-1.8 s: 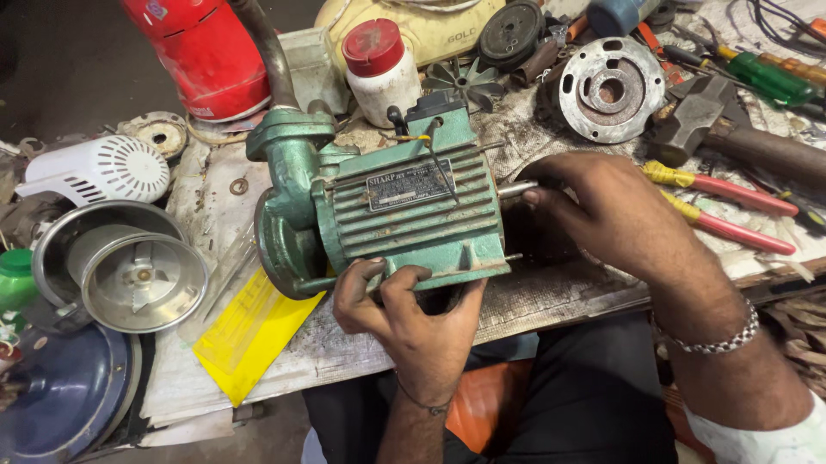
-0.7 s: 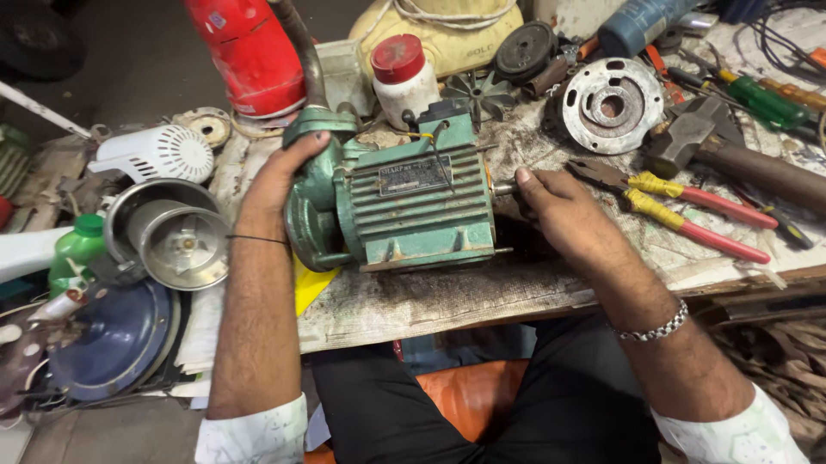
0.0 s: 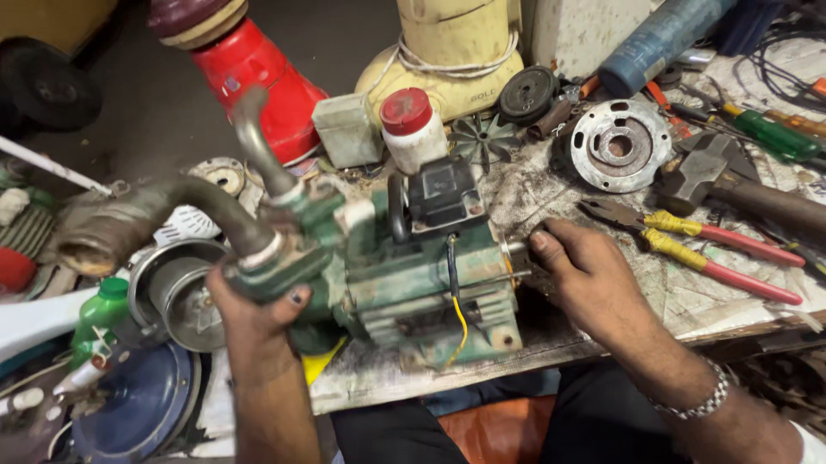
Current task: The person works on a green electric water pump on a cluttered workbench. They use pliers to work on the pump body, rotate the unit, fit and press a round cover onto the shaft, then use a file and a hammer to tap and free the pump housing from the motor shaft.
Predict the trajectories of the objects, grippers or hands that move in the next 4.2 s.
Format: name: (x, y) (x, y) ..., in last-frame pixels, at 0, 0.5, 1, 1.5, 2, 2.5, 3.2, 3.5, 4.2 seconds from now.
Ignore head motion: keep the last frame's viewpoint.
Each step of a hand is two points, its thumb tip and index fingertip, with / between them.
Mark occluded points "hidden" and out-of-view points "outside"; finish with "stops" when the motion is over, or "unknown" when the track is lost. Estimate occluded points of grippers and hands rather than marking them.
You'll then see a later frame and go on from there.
green electric water pump: (387, 277) (383, 231) (372, 246) stops
silver slotted round metal plate: (621, 146) (621, 146) (621, 146) (621, 146) (621, 146) (621, 146) (621, 146) (621, 146) (531, 147)
left hand: (301, 287)/(278, 232) (326, 250)/(307, 199) (306, 280)/(298, 207) (481, 343)/(394, 264) (497, 331)/(433, 214) (497, 328)/(436, 214) (497, 314)/(443, 225) stops
right hand: (533, 240)/(543, 255) (523, 236)/(531, 248) (506, 275)/(525, 278) (508, 287)/(526, 264) (557, 253)/(582, 243) (667, 214)/(696, 145) (551, 285)/(544, 225) (591, 214)/(615, 106) (534, 191)/(546, 84)

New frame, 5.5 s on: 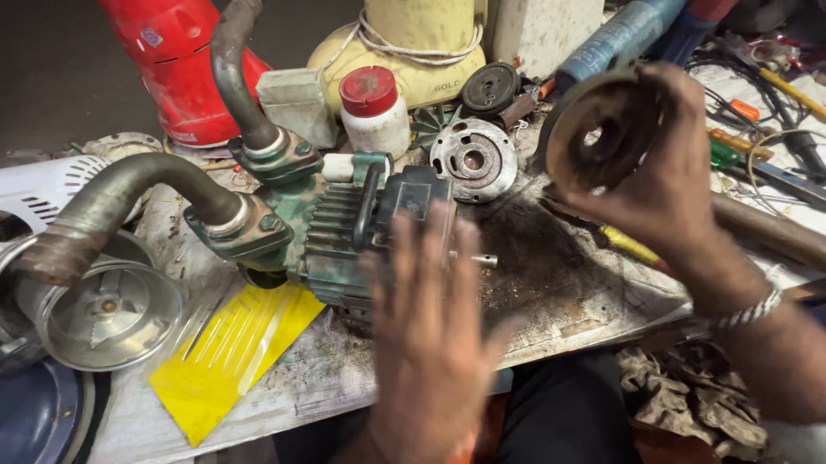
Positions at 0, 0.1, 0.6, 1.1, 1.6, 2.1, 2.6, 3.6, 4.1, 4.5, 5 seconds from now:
rusty brown round pump cover: (604, 135) (592, 164) (572, 215) (597, 255) (549, 257) (528, 250) (545, 261) (537, 265) (532, 263) (513, 261) (503, 256)
left hand: (528, 329)/(463, 225) (630, 395)/(559, 265) (549, 295)/(517, 230) (532, 309)/(510, 262) (534, 308)/(489, 233) (516, 310)/(468, 235) (523, 309)/(492, 236) (541, 369)/(500, 300) (525, 333)/(499, 315) (439, 341)/(414, 278) (454, 309)/(405, 198)
right hand: (555, 177)/(648, 71) (541, 213)/(655, 107) (621, 201)/(559, 180) (656, 333)/(586, 182) (577, 348)/(590, 173) (584, 293)/(590, 157) (618, 214)/(641, 176) (503, 329)/(555, 186) (488, 316)/(555, 203) (474, 332)/(529, 202) (477, 328)/(514, 199)

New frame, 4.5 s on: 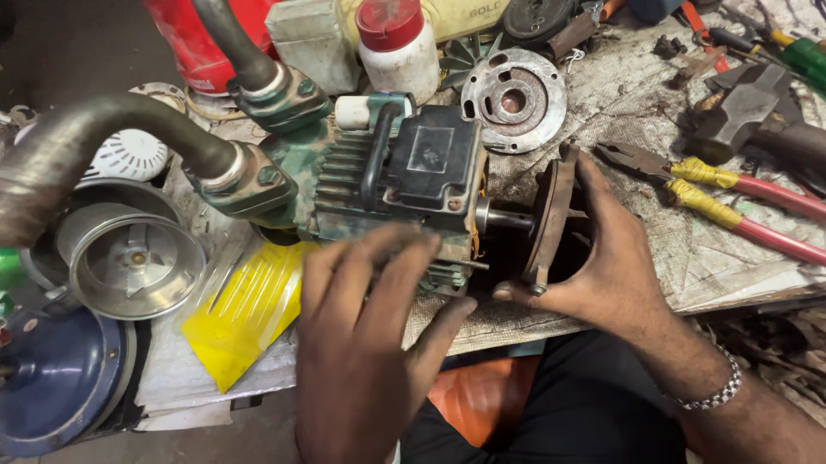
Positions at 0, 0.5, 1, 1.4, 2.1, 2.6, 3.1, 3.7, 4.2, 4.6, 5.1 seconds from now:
green electric water pump: (346, 180) (325, 180) (317, 185) (311, 189) (307, 192) stops
rusty brown round pump cover: (552, 222) (540, 215) (537, 225) (549, 220) (593, 211) (592, 215) (561, 221) (540, 223) (541, 219) stops
left hand: (458, 311)/(429, 242) (477, 276)/(419, 146) (478, 271)/(431, 156) (478, 273)/(428, 158) (477, 274)/(430, 157) (482, 274)/(433, 155) (481, 275)/(432, 159) (478, 272)/(428, 155) (476, 263)/(426, 152) (479, 267)/(426, 156) (479, 270)/(430, 159)
right hand: (502, 299)/(577, 151) (505, 295)/(559, 147) (517, 313)/(536, 168) (532, 301)/(537, 171) (610, 291)/(593, 199) (603, 297)/(585, 196) (559, 308)/(548, 183) (520, 308)/(537, 166) (520, 299)/(537, 166) stops

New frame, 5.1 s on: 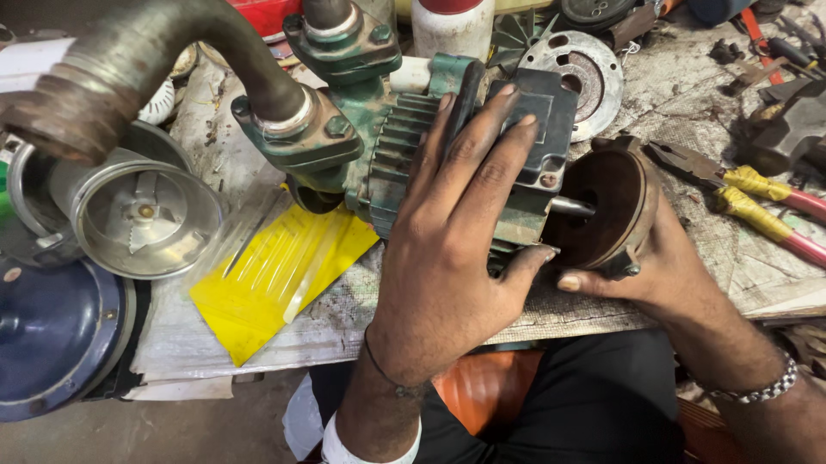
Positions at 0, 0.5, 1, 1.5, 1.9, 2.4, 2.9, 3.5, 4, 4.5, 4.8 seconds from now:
green electric water pump: (381, 155) (377, 152) (377, 153) (377, 150) (385, 152) (385, 154) (386, 152) (394, 154) stops
rusty brown round pump cover: (604, 209) (605, 210) (604, 213) (601, 221) (596, 219) (572, 202) (567, 199) (572, 194) (564, 196) (559, 191) (560, 190)
left hand: (551, 256)/(530, 128) (548, 253)/(531, 124) (551, 253)/(537, 127) (549, 257)/(534, 124) (547, 260)/(535, 121) (545, 264)/(532, 122) (549, 264)/(530, 123) (588, 252)/(523, 114) (577, 232)/(537, 117) (571, 226)/(536, 117) (571, 221)/(540, 116)
right hand: (569, 286)/(602, 154) (575, 284)/(603, 151) (569, 278)/(604, 156) (554, 290)/(613, 156) (546, 286)/(627, 143) (530, 277)/(574, 143) (527, 288)/(578, 143) (578, 275)/(582, 132) (579, 202)/(552, 151) (563, 200)/(530, 159) (597, 141)/(571, 128)

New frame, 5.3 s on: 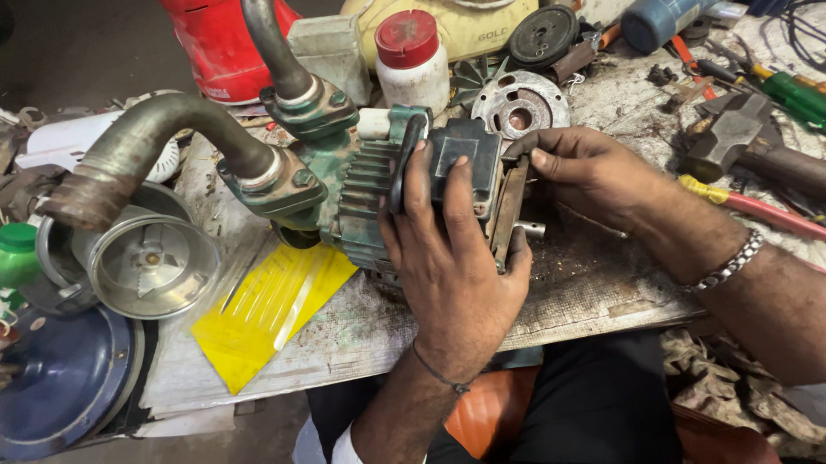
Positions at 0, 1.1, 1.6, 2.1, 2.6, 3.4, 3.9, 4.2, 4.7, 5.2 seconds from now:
green electric water pump: (355, 193) (363, 197) (361, 199) (366, 196) (362, 198) (370, 192) (374, 192) (371, 191) stops
left hand: (521, 235)/(464, 157) (513, 223)/(467, 159) (520, 225)/(466, 162) (519, 226)/(467, 163) (517, 229)/(469, 163) (522, 256)/(470, 166) (518, 244)/(478, 168) stops
right hand: (530, 153)/(504, 161) (541, 228)/(522, 197) (525, 259)/(519, 173) (510, 260)/(515, 176) (526, 242)/(489, 184) (508, 237)/(481, 182) (513, 234)/(486, 179) (523, 213)/(487, 157) (536, 173)/(506, 144) (529, 166)/(502, 130)

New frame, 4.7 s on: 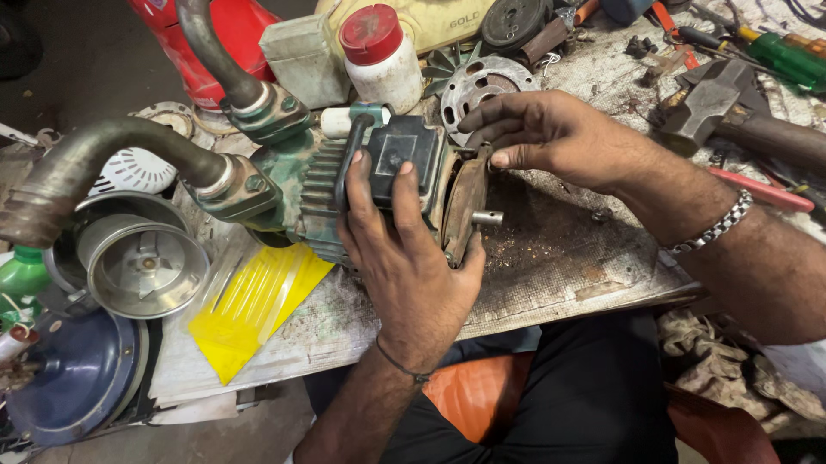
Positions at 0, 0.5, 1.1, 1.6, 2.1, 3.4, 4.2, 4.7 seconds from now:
red and yellow handled pliers: (749, 184) (749, 184) (749, 184) (749, 184) (749, 184) (749, 184) (662, 179) (633, 260)
left hand: (478, 234)/(407, 166) (478, 235)/(410, 164) (477, 234)/(409, 165) (477, 232)/(410, 163) (474, 232)/(393, 166) (472, 225)/(399, 165) (470, 232)/(396, 169) (466, 251)/(391, 171)
right hand: (498, 161)/(468, 134) (491, 154)/(464, 120) (490, 150)/(465, 115) (487, 143)/(470, 131) (487, 143)/(468, 129) (485, 144)/(465, 108) (680, 202)/(715, 167) (689, 278)/(617, 277)

